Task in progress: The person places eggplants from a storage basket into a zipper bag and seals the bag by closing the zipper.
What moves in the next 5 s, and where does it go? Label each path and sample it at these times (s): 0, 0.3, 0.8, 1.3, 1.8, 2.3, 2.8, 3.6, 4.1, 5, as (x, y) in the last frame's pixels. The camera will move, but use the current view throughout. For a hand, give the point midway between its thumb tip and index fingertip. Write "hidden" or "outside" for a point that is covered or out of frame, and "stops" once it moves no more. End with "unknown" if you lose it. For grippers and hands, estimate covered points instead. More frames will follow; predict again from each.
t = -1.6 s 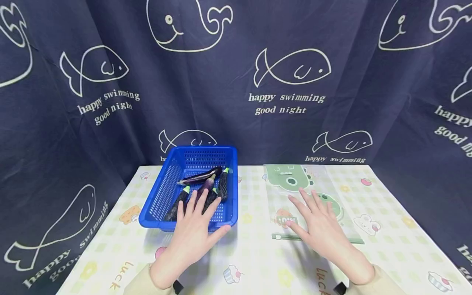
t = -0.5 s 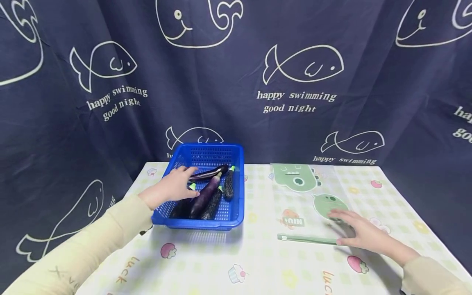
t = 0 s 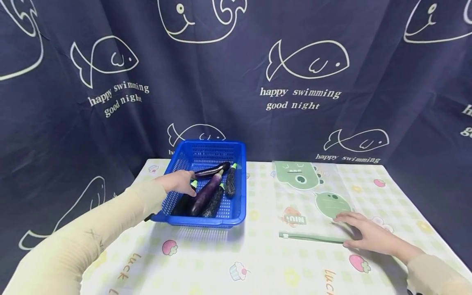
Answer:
dark textured eggplant with bright green stem: (183, 202) (183, 202) (183, 202) (184, 202) (184, 199) (186, 190) (187, 188) (187, 181) (194, 179) (211, 182)
left hand: (199, 187) (197, 189) (192, 196) (192, 203) (194, 197) (196, 186) (197, 185) (197, 178) (202, 177) (218, 180)
right hand: (344, 234) (349, 233) (356, 233) (360, 235) (360, 235) (361, 232) (357, 231) (354, 222) (356, 218) (352, 215)

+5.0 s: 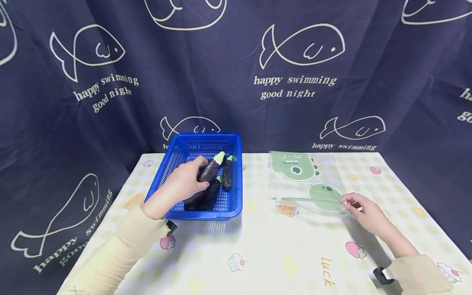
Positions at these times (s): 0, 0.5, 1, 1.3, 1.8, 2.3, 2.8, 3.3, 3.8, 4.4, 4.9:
dark textured eggplant with bright green stem: (204, 176) (220, 176) (235, 178) (247, 182) (260, 190) (272, 197) (282, 199) (291, 205) (295, 211) (297, 214) (300, 216)
left hand: (212, 174) (229, 174) (246, 176) (258, 181) (270, 189) (282, 196) (295, 201) (302, 207) (305, 212) (304, 216) (306, 219)

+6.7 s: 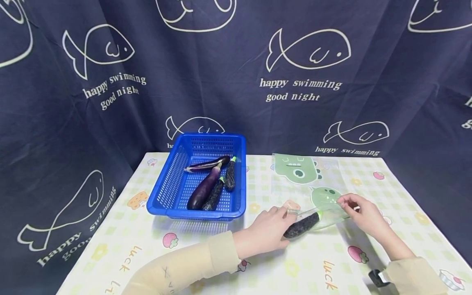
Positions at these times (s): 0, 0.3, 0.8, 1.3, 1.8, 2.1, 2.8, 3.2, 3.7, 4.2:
dark textured eggplant with bright green stem: (302, 225) (303, 226) (304, 225) (305, 224) (310, 222) (313, 221) (322, 215) (325, 213) (326, 213) (327, 209)
left hand: (298, 232) (298, 238) (299, 239) (303, 237) (311, 236) (315, 235) (324, 231) (328, 232) (330, 230) (335, 228)

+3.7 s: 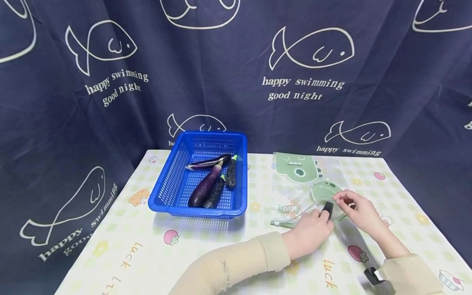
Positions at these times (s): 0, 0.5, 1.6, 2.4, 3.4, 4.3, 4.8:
left hand: (331, 229) (336, 227) (333, 227) (319, 226) (292, 203) (247, 157) (229, 146)

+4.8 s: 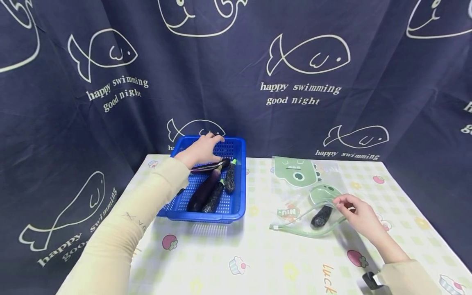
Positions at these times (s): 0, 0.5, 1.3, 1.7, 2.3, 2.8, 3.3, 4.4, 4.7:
left hand: (227, 150) (220, 149) (216, 161) (219, 167) (219, 170) (217, 169) (216, 169) (217, 160) (217, 159)

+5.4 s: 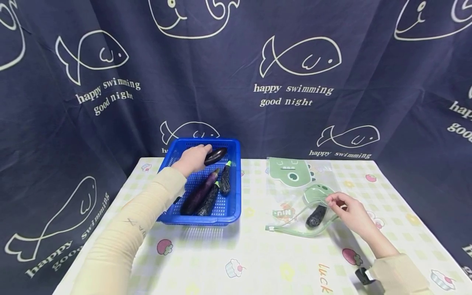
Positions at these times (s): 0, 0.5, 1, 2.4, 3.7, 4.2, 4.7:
long glossy purple eggplant: (206, 161) (207, 158) (208, 159) (221, 171) (240, 186) (250, 190) (262, 192)
left hand: (212, 160) (214, 158) (214, 159) (228, 172) (249, 186) (259, 190) (270, 193)

